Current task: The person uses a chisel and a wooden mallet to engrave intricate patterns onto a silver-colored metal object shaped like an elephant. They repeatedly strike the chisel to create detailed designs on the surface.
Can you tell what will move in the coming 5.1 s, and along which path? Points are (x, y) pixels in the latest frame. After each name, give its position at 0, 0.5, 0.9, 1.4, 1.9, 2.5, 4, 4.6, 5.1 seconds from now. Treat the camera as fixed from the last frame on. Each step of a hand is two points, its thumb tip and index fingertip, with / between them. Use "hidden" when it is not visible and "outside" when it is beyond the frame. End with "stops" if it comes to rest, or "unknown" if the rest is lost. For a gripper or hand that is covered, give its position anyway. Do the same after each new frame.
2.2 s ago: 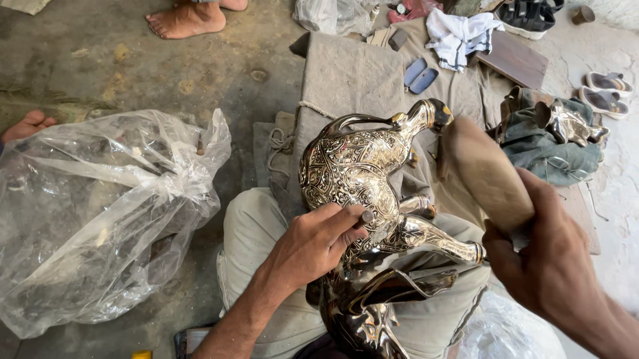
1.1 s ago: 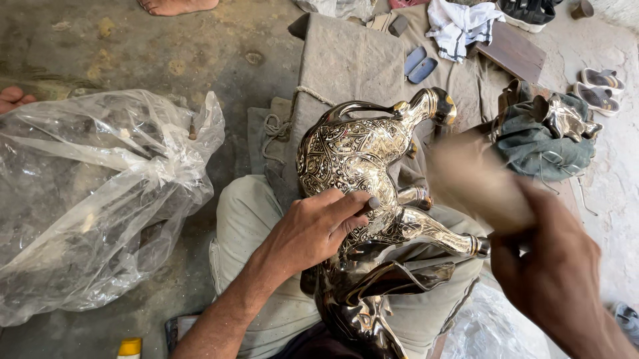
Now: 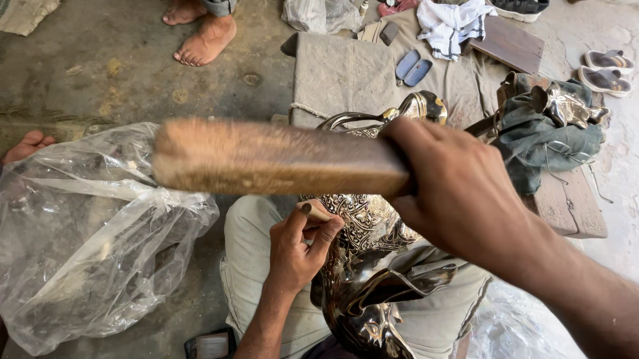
long wooden mallet: (334, 162) (367, 187) (361, 182) (380, 182) (412, 185) (424, 187) (396, 175) (394, 156) (388, 135)
small metal chisel: (318, 213) (323, 215) (323, 213) (321, 211) (324, 212) (318, 209) (321, 206) (309, 182) (329, 189)
left hand: (339, 221)/(330, 219) (340, 220)/(331, 217) (339, 220)/(330, 218) (338, 221)/(331, 217) (341, 224)/(333, 219) (331, 216)/(327, 210) (337, 215)/(332, 208) (333, 202)/(324, 195) (342, 209)/(335, 194)
right hand: (405, 174)/(410, 158) (391, 182)/(398, 167) (393, 181)/(406, 169) (405, 185)/(416, 178) (407, 177)/(425, 176) (427, 188)/(438, 170) (413, 201)/(419, 159) (428, 186)/(434, 162) (416, 171)/(419, 144)

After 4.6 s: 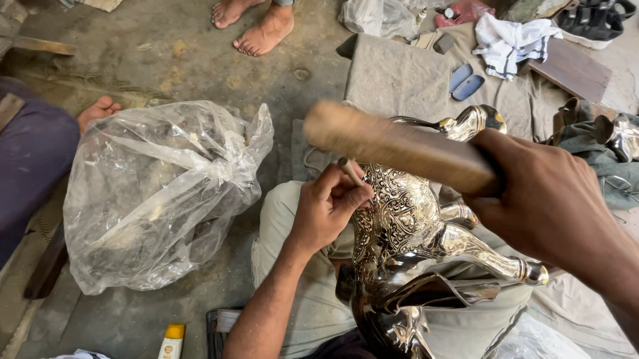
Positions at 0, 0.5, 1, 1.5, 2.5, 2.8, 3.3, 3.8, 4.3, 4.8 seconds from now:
long wooden mallet: (439, 160) (436, 138) (448, 146) (464, 170) (419, 188) (424, 190) (410, 182) (462, 188) (474, 203) (470, 192)
small metal chisel: (352, 175) (371, 183) (372, 184) (371, 185) (362, 215) (361, 214) (360, 214) (364, 217) (368, 218) (367, 212)
left hand: (373, 196)/(365, 189) (382, 204)/(376, 190) (383, 204)/(375, 188) (384, 203)/(376, 189) (377, 221)/(366, 218) (377, 219)/(364, 218) (377, 220)/(365, 218) (380, 224)/(368, 220) (383, 224)/(372, 219) (379, 220)/(368, 212)
right hand: (471, 192)/(479, 170) (461, 176)/(467, 149) (469, 177)/(469, 158) (470, 182)/(472, 166) (475, 193)/(443, 151) (446, 180)/(424, 146) (462, 184)/(445, 168) (462, 184)/(451, 168) (485, 194)/(469, 176) (476, 191)/(464, 166)

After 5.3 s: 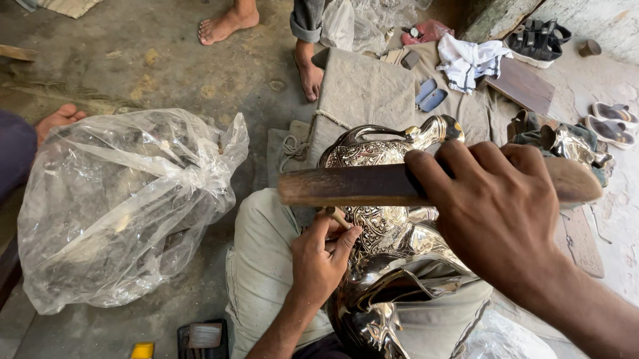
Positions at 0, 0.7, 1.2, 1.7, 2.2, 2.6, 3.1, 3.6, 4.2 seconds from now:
long wooden mallet: (434, 184) (422, 193) (397, 191) (385, 191) (442, 203) (428, 206) (437, 194) (415, 177) (398, 179)
small metal chisel: (340, 219) (343, 225) (345, 223) (346, 221) (351, 225) (358, 227) (349, 215) stops
left hand: (357, 226)/(346, 223) (358, 228)/(347, 227) (362, 228)/(350, 226) (363, 228)/(353, 226) (362, 231)/(354, 229) (367, 231)/(360, 223) (364, 227)/(357, 217) (363, 217)/(353, 214) (363, 225)/(352, 220)
right hand: (438, 192)/(415, 159) (427, 195)/(413, 171) (432, 190)/(410, 168) (444, 200)/(429, 178) (446, 196)/(434, 177) (467, 202)/(453, 189) (480, 209)/(469, 173) (436, 170)/(427, 151) (427, 174)/(425, 162)

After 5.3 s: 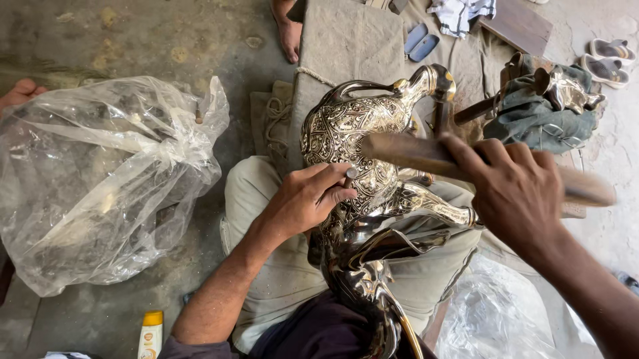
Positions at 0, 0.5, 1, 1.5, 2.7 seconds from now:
long wooden mallet: (479, 168) (475, 170) (452, 159) (463, 158) (483, 153)
small metal chisel: (349, 177) (346, 183) (344, 186) (349, 185) (341, 166)
left hand: (355, 196)/(354, 167) (354, 201)/(353, 172) (354, 203)/(353, 182) (356, 201)/(355, 176) (354, 186)/(348, 160)
right hand: (488, 167)/(458, 135) (473, 176)/(465, 135) (477, 183)/(464, 139) (480, 188)/(475, 146) (475, 167)/(465, 125)

